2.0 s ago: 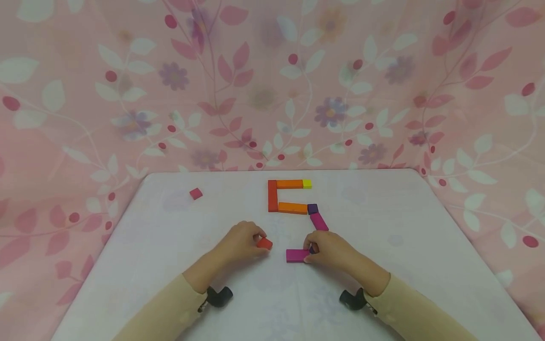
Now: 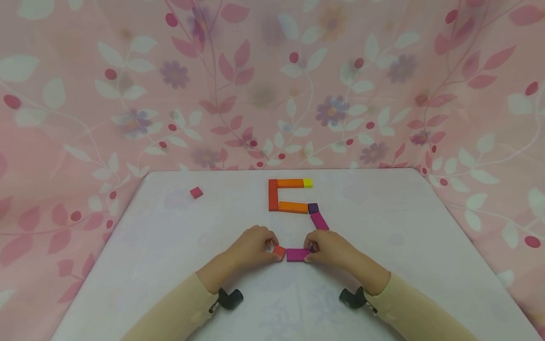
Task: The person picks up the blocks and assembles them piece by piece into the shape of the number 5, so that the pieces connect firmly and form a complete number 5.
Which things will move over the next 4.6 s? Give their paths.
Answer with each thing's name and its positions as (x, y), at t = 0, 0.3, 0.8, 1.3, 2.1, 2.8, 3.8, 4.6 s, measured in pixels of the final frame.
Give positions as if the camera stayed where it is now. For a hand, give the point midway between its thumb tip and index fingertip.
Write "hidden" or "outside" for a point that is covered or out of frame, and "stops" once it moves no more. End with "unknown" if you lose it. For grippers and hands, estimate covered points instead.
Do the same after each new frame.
left hand: (278, 254) (278, 254) (278, 254) (278, 255) (269, 242) (219, 204) (194, 191) (191, 192)

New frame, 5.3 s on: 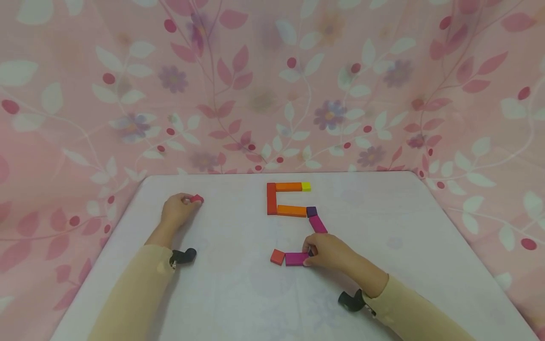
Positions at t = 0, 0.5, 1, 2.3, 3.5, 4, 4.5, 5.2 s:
small pink-red square block: (197, 199) (212, 203) (228, 210) (256, 239) (263, 246) (264, 248) stops
left hand: (193, 200) (208, 205) (224, 213) (254, 243) (262, 249) (265, 252) (266, 252) (275, 257)

